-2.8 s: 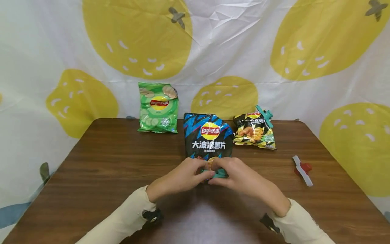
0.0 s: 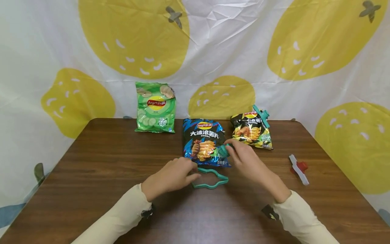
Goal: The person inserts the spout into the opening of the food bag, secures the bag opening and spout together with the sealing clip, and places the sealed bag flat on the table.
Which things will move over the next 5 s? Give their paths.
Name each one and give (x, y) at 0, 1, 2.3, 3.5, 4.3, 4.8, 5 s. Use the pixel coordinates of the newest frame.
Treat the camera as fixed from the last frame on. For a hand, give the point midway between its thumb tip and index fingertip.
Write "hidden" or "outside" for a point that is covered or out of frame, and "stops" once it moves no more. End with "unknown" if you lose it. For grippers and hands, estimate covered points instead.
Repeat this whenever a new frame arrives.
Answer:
teal spout with cap: (222, 152) (224, 148) (234, 138) (224, 132) (223, 133) (222, 135) (221, 135)
left hand: (199, 172) (195, 137) (196, 121) (193, 118) (217, 134) (215, 132) (209, 131)
right hand: (225, 144) (226, 140) (235, 130) (220, 133) (219, 132) (217, 134) (216, 134)

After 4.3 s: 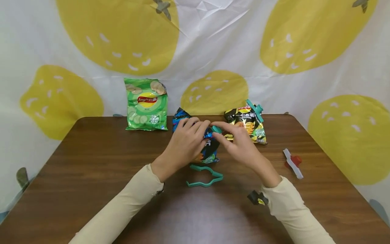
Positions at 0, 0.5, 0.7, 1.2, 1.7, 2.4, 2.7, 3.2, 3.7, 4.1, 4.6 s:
blue and black chip bag: (199, 140) (195, 140) (193, 141) (194, 146) (195, 148) (193, 147) (194, 148) (196, 146) (194, 144) (192, 144) (190, 143)
teal spout with cap: (216, 130) (216, 132) (214, 133) (214, 129) (213, 129) (212, 131) (213, 131) (216, 132) (210, 130) (207, 130) (206, 129)
left hand: (210, 131) (208, 129) (202, 128) (203, 124) (212, 131) (202, 122) (211, 131) (212, 134) (208, 130) stops
right hand: (212, 129) (210, 132) (209, 132) (210, 127) (214, 124) (212, 126) (213, 125) (215, 123) (219, 144) (213, 184) (218, 183)

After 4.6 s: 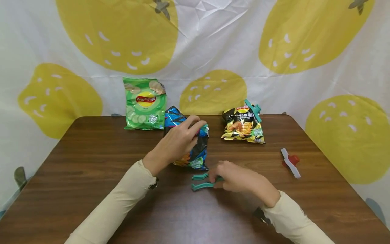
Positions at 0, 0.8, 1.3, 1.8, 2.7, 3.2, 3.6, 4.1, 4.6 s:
blue and black chip bag: (188, 142) (188, 142) (195, 149) (196, 149) (202, 153) (197, 159) (196, 163) (195, 166) (194, 171)
teal sealing clip: (208, 181) (223, 144) (219, 146) (221, 144) (218, 140) (214, 140) (215, 142) (213, 147) (210, 147)
teal spout with cap: (205, 128) (205, 130) (216, 139) (217, 139) (219, 137) (218, 138) (219, 141) (217, 145) (214, 146)
left hand: (204, 128) (204, 129) (214, 138) (218, 142) (214, 136) (205, 140) (208, 141) (205, 145) (203, 146)
right hand: (216, 183) (226, 152) (218, 150) (219, 142) (217, 140) (217, 140) (214, 142) (211, 145) (209, 146)

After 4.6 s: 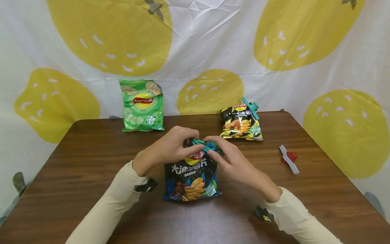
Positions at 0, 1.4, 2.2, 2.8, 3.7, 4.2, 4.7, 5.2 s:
blue and black chip bag: (193, 171) (191, 170) (191, 161) (191, 129) (192, 112) stops
teal sealing clip: (206, 146) (208, 147) (209, 141) (207, 115) (204, 97) stops
teal spout with cap: (211, 145) (214, 144) (213, 138) (211, 112) (207, 94) stops
left hand: (200, 146) (182, 164) (182, 160) (183, 135) (185, 116) (176, 124) (132, 113) (132, 125)
right hand: (207, 145) (209, 147) (213, 178) (209, 145) (206, 122) (206, 120) (178, 123) (161, 126)

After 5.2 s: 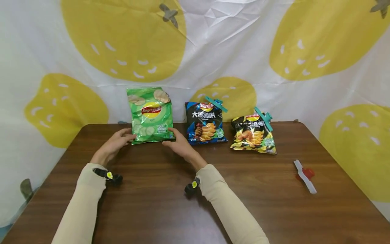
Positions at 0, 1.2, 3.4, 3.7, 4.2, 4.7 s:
green chip bag: (151, 115) (158, 122) (198, 170) (200, 171) (193, 169) (193, 169)
gray sealing clip: (304, 177) (304, 177) hidden (268, 166) (214, 190) (205, 186)
red spout with cap: (308, 174) (308, 174) hidden hidden (227, 189) (218, 186)
left hand: (140, 131) (151, 140) (186, 182) (181, 180) (206, 182) (204, 188)
right hand: (170, 133) (179, 142) unknown

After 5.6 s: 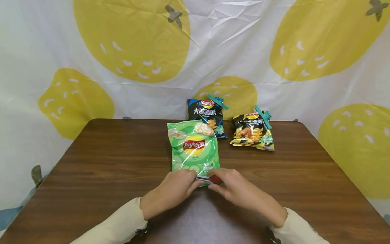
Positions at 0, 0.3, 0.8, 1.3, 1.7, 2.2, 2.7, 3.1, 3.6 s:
green chip bag: (194, 150) (194, 150) (194, 150) (194, 150) (193, 153) (190, 151) (189, 140) (184, 157) (187, 161)
gray sealing clip: (204, 179) (205, 179) (213, 191) stops
red spout with cap: (215, 179) (215, 176) (220, 172) (222, 161) (212, 146) (208, 145) (208, 146) (214, 159) (217, 132)
left hand: (200, 180) (199, 180) (200, 197) (189, 160) (173, 127) (178, 128) (176, 122) (175, 132) (177, 137)
right hand: (209, 177) (213, 173) (221, 166) (223, 154) (214, 141) (213, 142) (209, 143) (213, 152) (220, 130)

